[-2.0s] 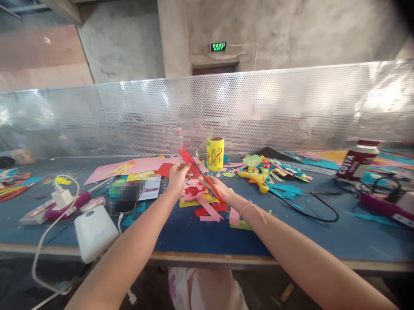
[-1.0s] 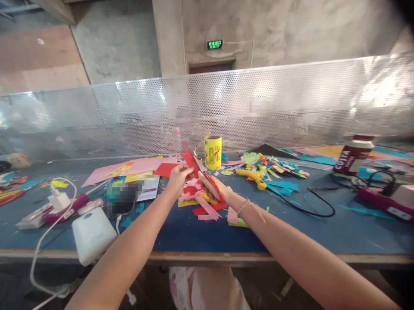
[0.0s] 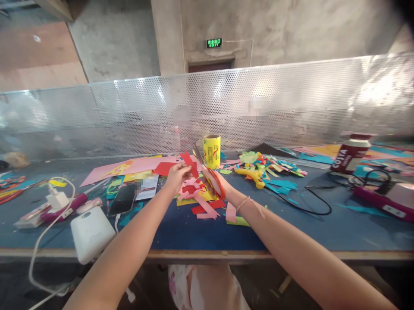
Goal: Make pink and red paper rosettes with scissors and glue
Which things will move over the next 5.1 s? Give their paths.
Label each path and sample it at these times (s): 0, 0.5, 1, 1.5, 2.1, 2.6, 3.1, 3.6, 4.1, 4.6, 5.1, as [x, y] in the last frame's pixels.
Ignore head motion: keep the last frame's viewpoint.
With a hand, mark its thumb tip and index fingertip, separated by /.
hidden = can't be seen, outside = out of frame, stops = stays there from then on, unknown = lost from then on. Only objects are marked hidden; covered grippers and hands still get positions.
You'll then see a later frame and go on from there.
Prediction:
red and yellow scissors: [206, 171] [202, 174] [203, 174] [204, 174] [205, 171] [214, 164] [223, 160] [208, 172] [204, 178] stops
red paper strip: [190, 163] [189, 164] [191, 163] [192, 165] [194, 166] [196, 168] [200, 174] [184, 158] [182, 158] [182, 159] [185, 161]
left hand: [193, 167]/[187, 169] [193, 167]/[188, 170] [195, 168]/[190, 172] [197, 170]/[192, 173] [199, 171]/[193, 174] [197, 175]/[198, 172] [200, 177]/[200, 175] [189, 163]/[186, 163] [187, 162]/[183, 163] [188, 162]/[183, 164] [191, 165]/[188, 167]
right hand: [201, 166]/[206, 182] [196, 171]/[203, 185] [195, 171]/[204, 186] [197, 170]/[205, 187] [199, 169]/[207, 186] [201, 168]/[210, 174] [205, 168]/[214, 167] [200, 171]/[207, 176] [196, 178]/[201, 184] [194, 178]/[207, 187] [196, 175]/[206, 187]

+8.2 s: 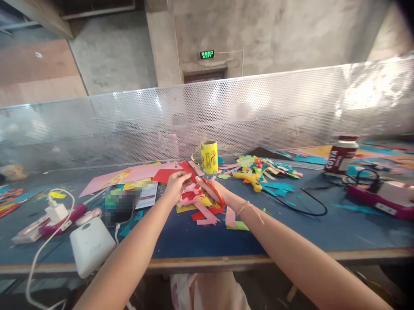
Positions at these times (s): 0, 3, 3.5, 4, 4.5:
red and yellow scissors: [204, 182] [213, 174] [216, 173] [211, 179] [207, 179]
red paper strip: [187, 169] [187, 191] [186, 189] [184, 187] [179, 165]
right hand: [195, 178]/[205, 193] [205, 172]/[211, 182] [208, 174]/[213, 180] [206, 179]/[214, 186] [200, 180]/[207, 187]

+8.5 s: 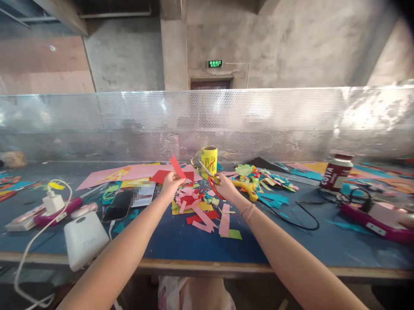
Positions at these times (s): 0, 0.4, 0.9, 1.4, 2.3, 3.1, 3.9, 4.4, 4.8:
red and yellow scissors: [210, 177] [202, 184] [205, 181] [203, 179] [206, 177] [200, 185] [199, 186] [201, 189] [203, 190]
red paper strip: [177, 168] [182, 170] [185, 177] [184, 175] [179, 172] [175, 165] [177, 166] [178, 167] [182, 168]
left hand: [187, 179]/[182, 176] [190, 179]/[186, 177] [197, 182]/[195, 182] [197, 183]/[196, 182] [191, 179]/[186, 178] [185, 172]/[182, 173] [185, 173]/[182, 174] [187, 173]/[183, 176] [190, 175]/[187, 179]
right hand: [213, 185]/[213, 177] [200, 188]/[201, 178] [198, 184]/[203, 177] [200, 187]/[202, 177] [210, 185]/[209, 177] [196, 191]/[199, 186] [196, 191]/[198, 187] [195, 190]/[200, 194] [195, 187]/[200, 193]

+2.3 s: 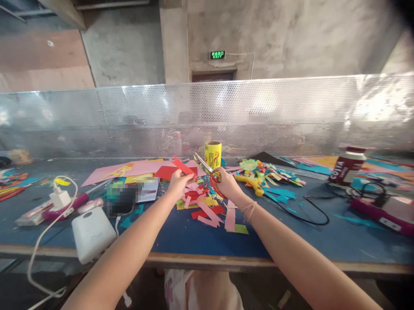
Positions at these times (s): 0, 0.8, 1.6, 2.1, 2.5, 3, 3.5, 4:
red and yellow scissors: [210, 172] [204, 180] [203, 181] [205, 184] [207, 185] [209, 181] [208, 183] [206, 185]
left hand: [195, 174]/[190, 173] [189, 167]/[185, 168] [189, 168]/[186, 169] [191, 168]/[187, 171] [194, 170]/[190, 174] stops
right hand: [214, 180]/[213, 172] [201, 186]/[203, 181] [201, 186]/[202, 182] [200, 185]/[204, 189] [200, 182]/[205, 188] [202, 179]/[205, 185] [199, 182]/[205, 187] [199, 182]/[204, 189]

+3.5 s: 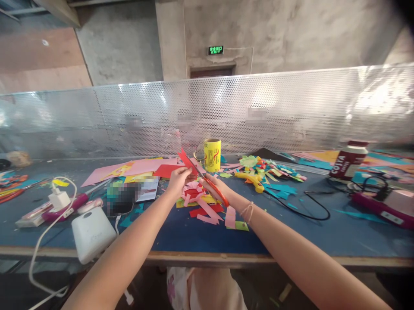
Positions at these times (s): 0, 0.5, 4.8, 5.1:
red paper strip: [187, 161] [188, 162] [197, 171] [198, 171]
left hand: [195, 168]/[192, 172] [194, 169]/[192, 172] [202, 177]/[197, 179] [204, 179]/[199, 180]

